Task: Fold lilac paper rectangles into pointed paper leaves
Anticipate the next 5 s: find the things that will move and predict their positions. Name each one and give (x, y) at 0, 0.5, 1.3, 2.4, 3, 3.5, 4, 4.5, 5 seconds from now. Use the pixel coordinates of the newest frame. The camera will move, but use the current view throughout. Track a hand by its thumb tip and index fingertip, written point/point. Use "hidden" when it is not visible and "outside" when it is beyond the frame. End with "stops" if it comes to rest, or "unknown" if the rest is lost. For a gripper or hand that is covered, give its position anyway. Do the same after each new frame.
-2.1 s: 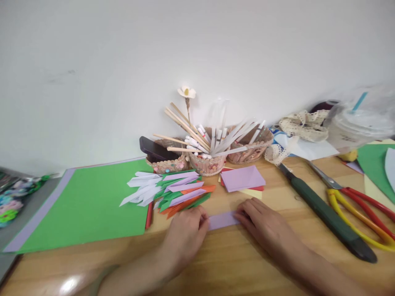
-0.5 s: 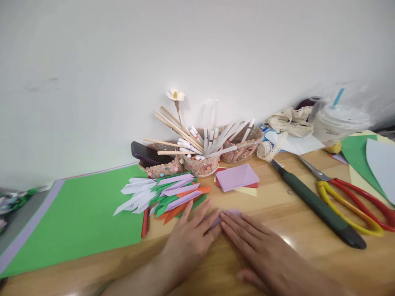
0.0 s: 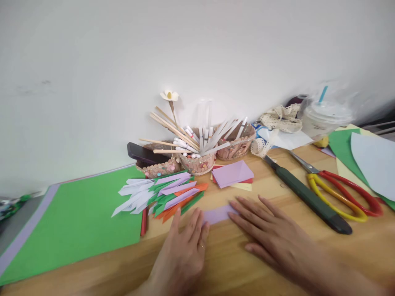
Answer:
lilac paper rectangle: (219, 215) (217, 215) (218, 214) (214, 225) (224, 215) (225, 208) stops
left hand: (207, 241)/(207, 224) (200, 240)/(202, 225) (198, 243)/(201, 225) (206, 240)/(217, 225) (215, 247)/(219, 239) (211, 240)/(216, 232) (214, 244)/(215, 241) (213, 246)/(215, 240) (214, 246)/(223, 231)
right hand: (244, 242)/(228, 215) (253, 235)/(240, 209) (252, 236)/(239, 211) (233, 246)/(220, 239) (234, 240)/(227, 238) (231, 227)/(229, 232) (230, 221)/(230, 229) stops

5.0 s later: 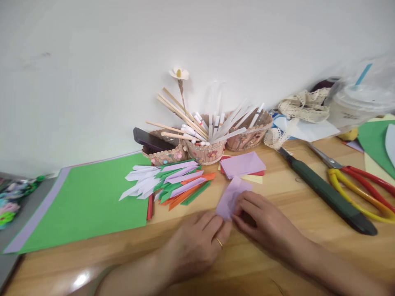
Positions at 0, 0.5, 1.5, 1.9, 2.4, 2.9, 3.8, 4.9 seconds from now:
lilac paper rectangle: (232, 197) (232, 196) (241, 229) (239, 227) (237, 231) (235, 236) (228, 236) (227, 236)
left hand: (221, 236)/(230, 222) (219, 234)/(227, 221) (215, 221)/(221, 212) (217, 212)/(217, 208) (214, 214)/(219, 209) (219, 214)/(217, 206) (216, 215)/(214, 221) (216, 218)/(212, 222)
right hand: (237, 212)/(238, 219) (240, 212)/(237, 217) (232, 198)/(232, 201) (229, 196)/(227, 198) (235, 208)/(224, 204) (234, 214)/(225, 210) (230, 215)/(222, 212) (229, 216)/(220, 213)

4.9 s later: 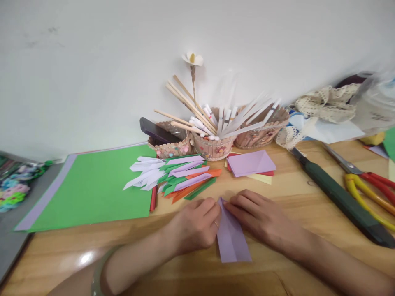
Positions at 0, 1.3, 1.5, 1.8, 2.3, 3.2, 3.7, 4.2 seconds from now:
left hand: (220, 216)/(216, 218) (221, 205)/(221, 201) (217, 197)/(215, 194) (218, 203)/(219, 199) (218, 206)/(219, 201) (217, 211)/(217, 208) (218, 210)/(220, 201) (217, 210)/(218, 204)

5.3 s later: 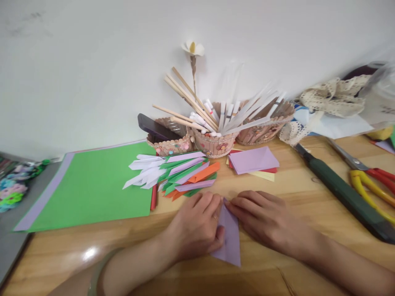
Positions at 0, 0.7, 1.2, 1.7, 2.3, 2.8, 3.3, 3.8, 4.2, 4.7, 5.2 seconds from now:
lilac paper rectangle: (229, 235) (229, 234) (228, 234) (228, 232) (225, 206) (230, 200) (228, 198) (226, 198) (226, 198) (226, 196) (230, 197)
left hand: (225, 224)/(221, 203) (223, 220)/(225, 211) (221, 220)/(224, 212) (221, 218)/(224, 211) (229, 234)/(226, 228) (221, 218)/(223, 218) (220, 226)/(220, 225) (221, 229)/(216, 233) (221, 226)/(224, 225) (223, 225)/(218, 228) (222, 221)/(219, 221)
right hand: (238, 214)/(226, 207) (241, 206)/(227, 197) (238, 215)/(226, 205) (260, 237)/(245, 235) (247, 225)/(236, 221) (239, 219)/(228, 215) (237, 214)/(236, 219) (237, 210)/(238, 217) (238, 210)/(238, 216) (238, 209)/(237, 215) (249, 216)/(233, 215)

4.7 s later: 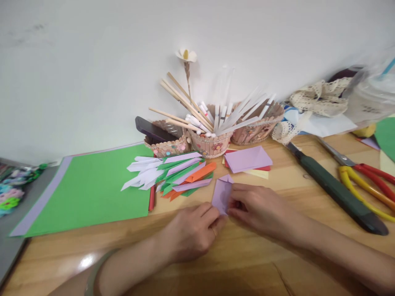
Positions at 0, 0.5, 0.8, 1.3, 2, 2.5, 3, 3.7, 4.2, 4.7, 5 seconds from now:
lilac paper rectangle: (222, 195) (226, 195) (226, 207) (236, 218) (234, 223) (233, 225) (232, 225) (233, 225) (234, 224) (231, 199) (230, 198)
left hand: (220, 222)/(215, 226) (219, 218)/(216, 219) (213, 207)/(216, 202) (214, 211)/(219, 206) (218, 211)/(220, 208) (218, 210)/(219, 208) (217, 210)/(221, 204) (210, 210)/(222, 204) (210, 210)/(222, 205) (219, 215)/(224, 214) (219, 222)/(226, 220)
right hand: (234, 207)/(234, 213) (245, 213)/(229, 212) (228, 233)/(218, 217) (233, 192)/(235, 195) (233, 205)/(226, 202) (236, 210)/(225, 203) (236, 210)/(225, 203) (246, 216)/(234, 213) (244, 210)/(233, 206) (247, 219)/(233, 212) (243, 214)/(234, 211)

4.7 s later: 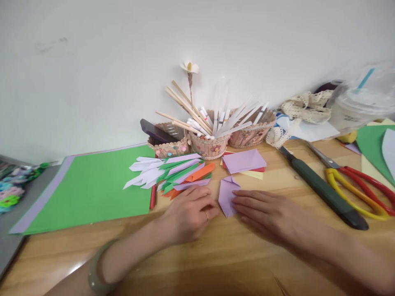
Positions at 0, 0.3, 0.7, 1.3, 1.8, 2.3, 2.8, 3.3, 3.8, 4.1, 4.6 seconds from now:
left hand: (217, 211)/(221, 211) (217, 218)/(223, 217) (221, 218)/(223, 216) (223, 219)/(223, 218) (219, 218)/(226, 215) (223, 220)/(221, 220) (224, 220)/(222, 218) (224, 219)/(222, 218) (215, 215)/(217, 214) (214, 214)/(214, 215) (213, 210)/(212, 214)
right hand: (243, 215)/(230, 210) (239, 210)/(231, 209) (236, 210)/(233, 217) (234, 207)/(233, 216) (233, 207)/(233, 215) (234, 205)/(234, 213) (239, 217)/(227, 214) (262, 219)/(241, 210) (254, 210)/(236, 203) (251, 207)/(235, 201) (249, 211)/(238, 210)

